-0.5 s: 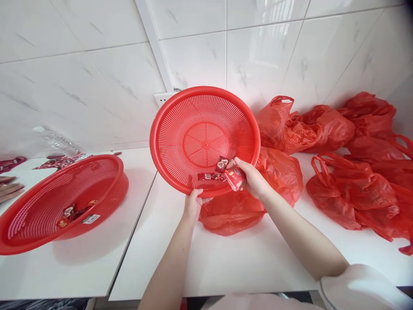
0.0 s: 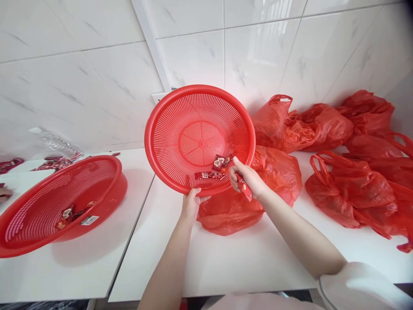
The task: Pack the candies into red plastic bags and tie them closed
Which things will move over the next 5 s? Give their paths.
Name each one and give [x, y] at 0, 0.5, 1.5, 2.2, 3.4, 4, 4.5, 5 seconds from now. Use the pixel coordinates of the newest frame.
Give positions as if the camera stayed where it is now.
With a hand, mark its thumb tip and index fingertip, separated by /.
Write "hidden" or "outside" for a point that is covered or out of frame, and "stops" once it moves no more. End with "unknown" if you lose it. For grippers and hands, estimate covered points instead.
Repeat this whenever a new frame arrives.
red plastic basket: [200, 140] [202, 140] [203, 139] [201, 138] [197, 138] [217, 139] [210, 138] [206, 138]
red candy packet: [244, 187] [238, 197] hidden hidden hidden hidden hidden hidden
dark wrapped candy: [214, 175] [216, 175] [221, 212] [221, 212] [221, 212] hidden hidden hidden
dark wrapped candy: hidden hidden [220, 185] [227, 204] [227, 204] hidden hidden hidden
red candy with white label: [203, 175] [203, 175] [203, 175] [203, 175] [225, 192] [220, 208] stops
candy with cartoon face wrapper: [219, 163] [219, 163] [219, 163] [219, 163] [219, 163] [219, 163] [226, 172] [227, 188]
left hand: [201, 187]/[199, 179] [202, 187]/[202, 179] [203, 188]/[202, 179] [203, 188]/[203, 180] [201, 187]/[203, 182] [210, 191]/[209, 182] [205, 190]/[206, 183] [204, 189]/[204, 182]
right hand: [235, 157]/[237, 180] [223, 173]/[235, 186] [219, 196]/[211, 183] [218, 192]/[221, 196] [219, 200]/[221, 198] [222, 190]/[215, 175] [224, 176]/[223, 170] [224, 181]/[225, 189]

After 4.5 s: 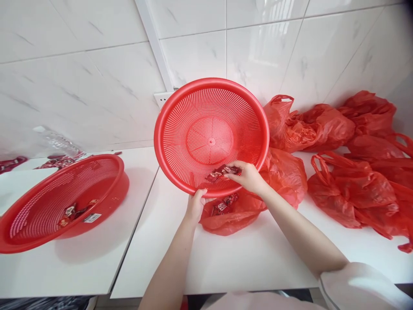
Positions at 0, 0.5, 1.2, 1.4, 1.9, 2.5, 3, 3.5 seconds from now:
red plastic basket: [212, 138] [208, 137] [211, 139] [208, 138] [204, 138] [219, 138] [202, 141] [189, 137]
candy with cartoon face wrapper: [228, 171] [229, 186] [236, 211] stops
small orange-red candy: hidden hidden [226, 173] [227, 175] [226, 189] hidden hidden hidden
dark red wrapped candy: [214, 177] [214, 177] [214, 177] [214, 177] [214, 177] [216, 181] [222, 181] hidden
left hand: [207, 189]/[207, 182] [205, 188]/[206, 181] [207, 189]/[205, 181] [205, 188]/[203, 181] [203, 187]/[203, 181] [210, 190]/[210, 183] [201, 186]/[203, 183] [189, 185]/[190, 182]
right hand: [226, 175]/[224, 169] [226, 180]/[226, 188] [225, 176]/[227, 176] [226, 176]/[228, 177] [226, 188]/[225, 190] [220, 193]/[215, 180] [223, 184]/[226, 187] [235, 163]/[238, 158]

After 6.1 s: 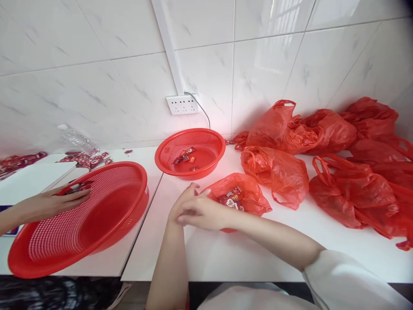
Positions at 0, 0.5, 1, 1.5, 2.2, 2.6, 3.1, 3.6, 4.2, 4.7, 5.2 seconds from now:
red plastic bag: [237, 196] [241, 203] [257, 180] [249, 164] [266, 147] [240, 183] [240, 179] [228, 172] [238, 188] [227, 184] [229, 180]
left hand: [206, 191]/[202, 190] [207, 202]/[207, 210] [218, 165]/[218, 169] [229, 162]/[233, 161] unknown
right hand: [179, 222]/[177, 224] [255, 185]/[252, 185] [238, 163]/[237, 159] [251, 152]/[246, 141] [239, 182]/[221, 174] [242, 162]/[232, 159] [240, 161]/[233, 159] [253, 190]/[249, 191] [237, 197]/[219, 157] [225, 194]/[227, 198] [235, 157]/[237, 165]

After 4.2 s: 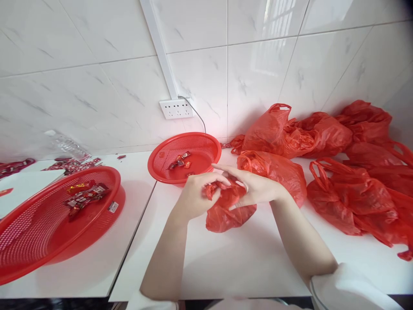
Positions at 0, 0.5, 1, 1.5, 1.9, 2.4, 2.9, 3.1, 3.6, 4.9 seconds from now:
red plastic bag: [229, 209] [218, 203] [220, 198] [208, 204] [223, 200] [227, 191] [235, 191] [293, 160] outside outside
left hand: [215, 188]/[227, 187] [204, 170]/[204, 166] [217, 179]/[223, 174] [219, 188]/[230, 186] [209, 178]/[219, 169] [202, 177]/[197, 187] [205, 175]/[206, 170] [205, 173]/[204, 168] [209, 176]/[209, 172] [213, 181]/[215, 176]
right hand: [233, 210]/[213, 167] [219, 207]/[222, 211] [230, 166]/[232, 175] [240, 180]/[236, 184] [245, 173]/[247, 179] [259, 166]/[267, 175] [237, 183]/[233, 185] [306, 151]/[301, 151] [390, 159]/[409, 155] [267, 164]/[268, 164]

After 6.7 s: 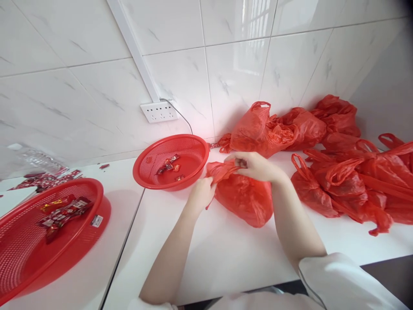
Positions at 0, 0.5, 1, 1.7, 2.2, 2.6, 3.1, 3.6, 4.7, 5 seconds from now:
red plastic bag stuffed with spare bags: [245, 195] [246, 187] [251, 177] [262, 174] stops
red plastic bag: [221, 172] [215, 164] [198, 164] [214, 194] [221, 201] [224, 186] [219, 188] [214, 190] [213, 198] [213, 198]
left hand: [217, 182]/[218, 189] [199, 164]/[201, 177] [182, 166]/[175, 180] [195, 183]/[195, 166] [195, 190]/[198, 193] [223, 194]/[227, 200] [207, 202]/[205, 193] [197, 196]/[193, 199] [200, 209]/[206, 192] [201, 208]/[207, 189]
right hand: [240, 171]/[227, 163] [248, 154]/[248, 144] [246, 168]/[245, 168] [242, 166]/[234, 167] [237, 183]/[236, 184] [230, 188]/[220, 168] [234, 174]/[231, 176] [239, 190]/[237, 187] [229, 191]/[222, 191] [232, 195]/[215, 182]

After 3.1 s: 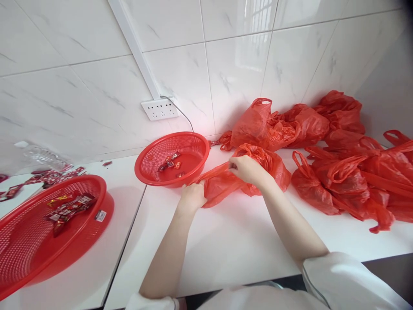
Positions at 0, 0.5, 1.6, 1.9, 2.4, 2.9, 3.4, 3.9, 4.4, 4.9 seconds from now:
red plastic basket: [172, 158] [172, 158] [172, 158] [172, 158] [172, 158] [169, 154] [174, 133] [198, 133] [172, 135] [173, 134]
red plastic bag: [218, 184] [214, 187] [213, 195] [213, 194] [211, 197] [205, 199] [208, 204] stops
red and gold wrapped candy: hidden hidden hidden hidden hidden hidden [197, 180] [206, 180] [212, 178] [206, 201]
left hand: [206, 198]/[205, 190] [197, 193]/[193, 195] [200, 205]/[206, 189] [201, 204]/[207, 186] [166, 174]/[191, 180] [182, 183]/[189, 179] [195, 184]/[196, 178] [201, 187]/[203, 176] [189, 183]/[192, 176] [188, 184]/[189, 177]
right hand: [234, 171]/[231, 173] [239, 187]/[237, 185] [228, 188]/[222, 188] [232, 192]/[215, 179] [228, 194]/[215, 181] [211, 191]/[205, 188] [210, 181]/[205, 182] [207, 196]/[201, 177] [206, 177]/[209, 181] [209, 188]/[210, 190]

